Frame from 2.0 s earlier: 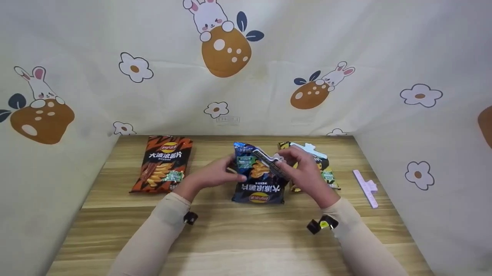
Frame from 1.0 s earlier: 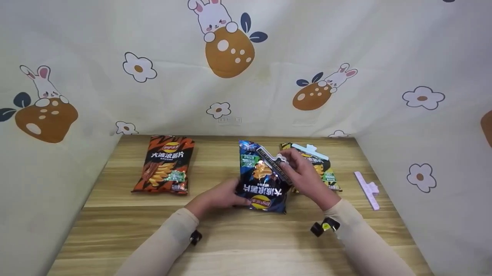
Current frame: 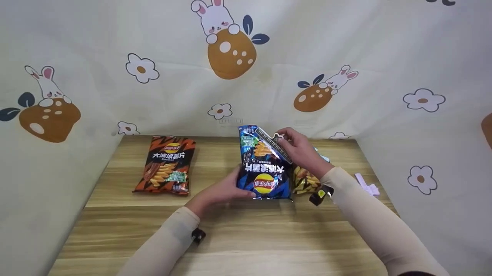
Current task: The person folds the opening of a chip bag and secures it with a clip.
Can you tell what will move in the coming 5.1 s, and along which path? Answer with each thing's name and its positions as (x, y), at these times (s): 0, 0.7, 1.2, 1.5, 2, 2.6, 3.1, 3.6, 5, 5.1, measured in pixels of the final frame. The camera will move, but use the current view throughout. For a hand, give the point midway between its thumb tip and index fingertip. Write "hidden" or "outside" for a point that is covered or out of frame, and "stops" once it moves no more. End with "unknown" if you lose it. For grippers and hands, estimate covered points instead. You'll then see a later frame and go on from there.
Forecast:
blue chip bag: (264, 166) (264, 151) (264, 150) (263, 152) (261, 161) (260, 166) stops
silver metal clip: (274, 144) (273, 131) (273, 131) (271, 133) (267, 145) (263, 150) (262, 153) (261, 154) (266, 155) (266, 155)
left hand: (249, 180) (249, 166) (248, 164) (248, 167) (252, 177) (250, 182) (250, 181) (249, 182) (233, 179) (231, 179)
right hand: (274, 139) (272, 126) (272, 126) (270, 129) (267, 141) (264, 149) (264, 152) (264, 152) (292, 174) (293, 175)

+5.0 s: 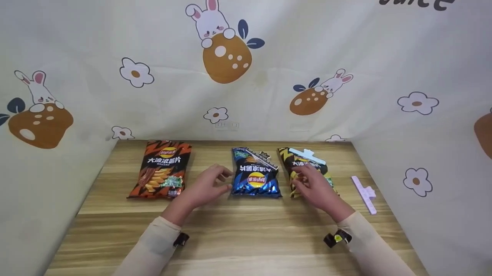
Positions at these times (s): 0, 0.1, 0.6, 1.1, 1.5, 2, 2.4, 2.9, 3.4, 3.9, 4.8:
orange chip bag: (162, 169) (162, 169) (162, 169) (162, 169) (162, 169) (165, 170) (164, 170) (162, 170) (163, 169) (167, 167) (194, 167)
left hand: (229, 183) (228, 184) (223, 186) (181, 158) (145, 149) (139, 153) (140, 156) (144, 151) (148, 149) (151, 144) (179, 143)
right hand: (288, 178) (290, 179) (293, 181) (294, 181) (295, 182) stops

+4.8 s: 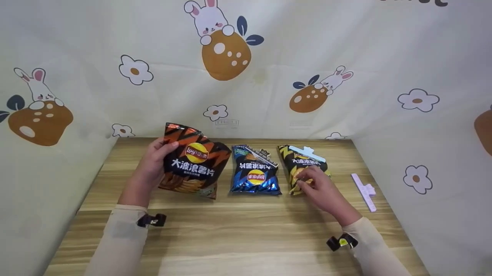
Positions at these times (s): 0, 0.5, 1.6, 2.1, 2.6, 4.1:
orange chip bag: (192, 164) (226, 173) (260, 183) stops
left hand: (179, 140) (210, 148) (243, 166) (243, 169) (244, 169) (261, 167)
right hand: (294, 183) (293, 183) (293, 184) (286, 182) (284, 173) (285, 175)

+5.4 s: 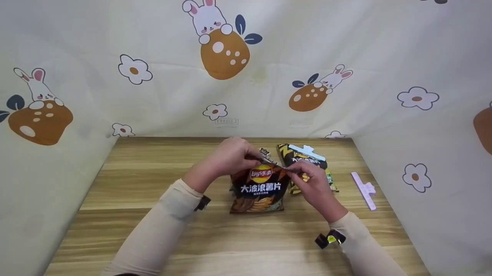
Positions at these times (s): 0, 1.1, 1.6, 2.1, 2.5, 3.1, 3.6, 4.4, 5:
left hand: (259, 166) (256, 168) (259, 170) (262, 170) (260, 170) (254, 169) (252, 167) stops

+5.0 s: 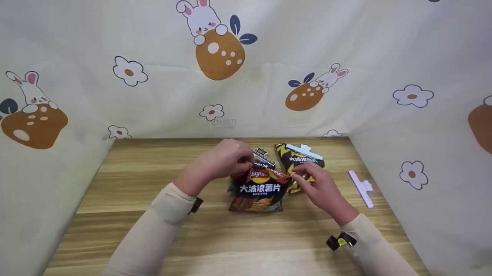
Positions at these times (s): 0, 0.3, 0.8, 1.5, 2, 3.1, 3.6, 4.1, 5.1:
purple plastic clip: (362, 189) (362, 189) (362, 189) (361, 189) (361, 189) (361, 190) (356, 182) (341, 163) (307, 161)
right hand: (290, 177) (320, 170) (356, 174) (361, 187) (360, 188) (357, 189) (355, 180) (340, 162) (307, 162)

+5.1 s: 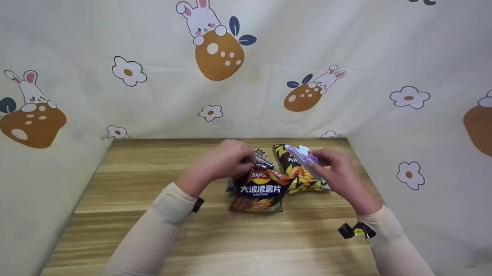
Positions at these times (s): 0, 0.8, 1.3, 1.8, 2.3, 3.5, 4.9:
purple plastic clip: (305, 161) (281, 168) (276, 171) (276, 172) (274, 170) (275, 171) (268, 167)
right hand: (305, 163) (286, 176) (282, 177) (279, 177) (277, 175) (279, 175) (271, 170)

